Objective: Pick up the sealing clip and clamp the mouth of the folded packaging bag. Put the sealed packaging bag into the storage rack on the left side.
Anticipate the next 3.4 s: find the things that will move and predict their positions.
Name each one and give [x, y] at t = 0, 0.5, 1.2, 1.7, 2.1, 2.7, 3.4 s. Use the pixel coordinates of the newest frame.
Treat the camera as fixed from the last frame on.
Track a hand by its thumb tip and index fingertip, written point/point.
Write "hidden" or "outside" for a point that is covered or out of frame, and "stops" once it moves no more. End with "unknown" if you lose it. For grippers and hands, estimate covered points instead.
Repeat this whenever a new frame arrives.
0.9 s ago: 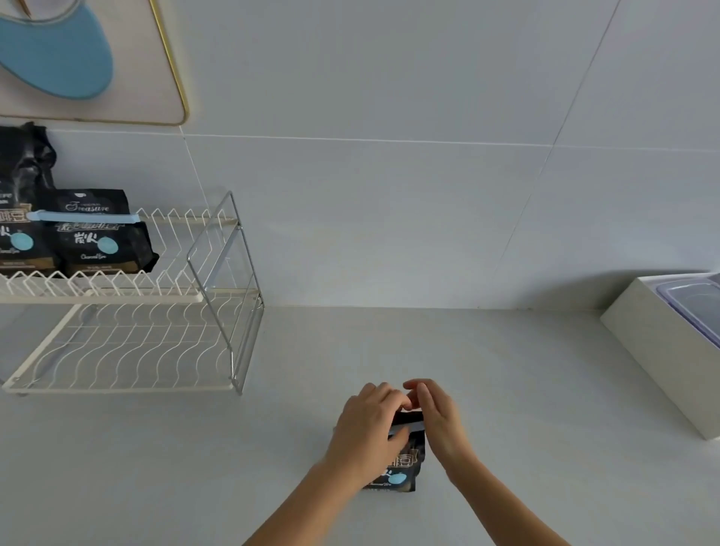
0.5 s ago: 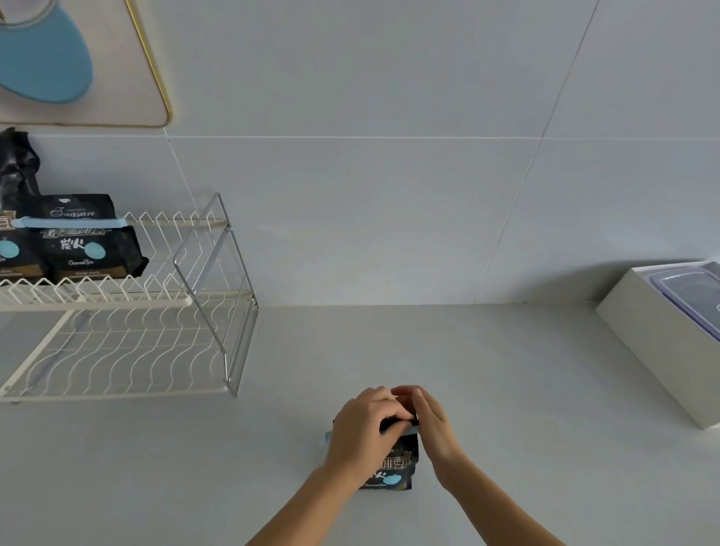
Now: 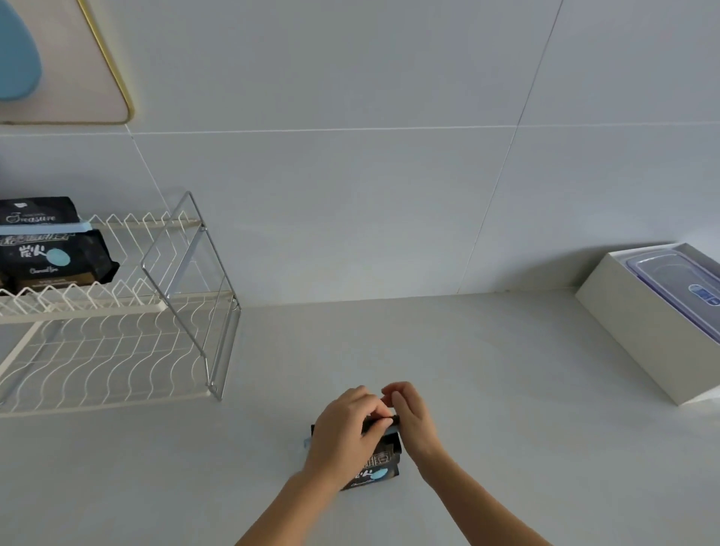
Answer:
black coffee bag: [376, 457] [387, 463] [356, 449] [345, 465] [354, 459] [337, 408] [67, 181]
light blue sealing clip: [367, 435] [360, 430] [351, 424] [339, 442] [348, 438] [333, 379] [67, 163]
left hand: [389, 417]/[387, 418] [404, 445]/[396, 443] [330, 423]/[329, 412] [333, 434]/[341, 429] [332, 432]/[333, 420] [317, 400]/[318, 394] outside
right hand: [396, 398]/[381, 397] [411, 433]/[392, 429] [394, 404]/[383, 402] [340, 428]/[344, 429] [354, 407]/[348, 411] [374, 372]/[351, 385] [108, 189]/[130, 167]

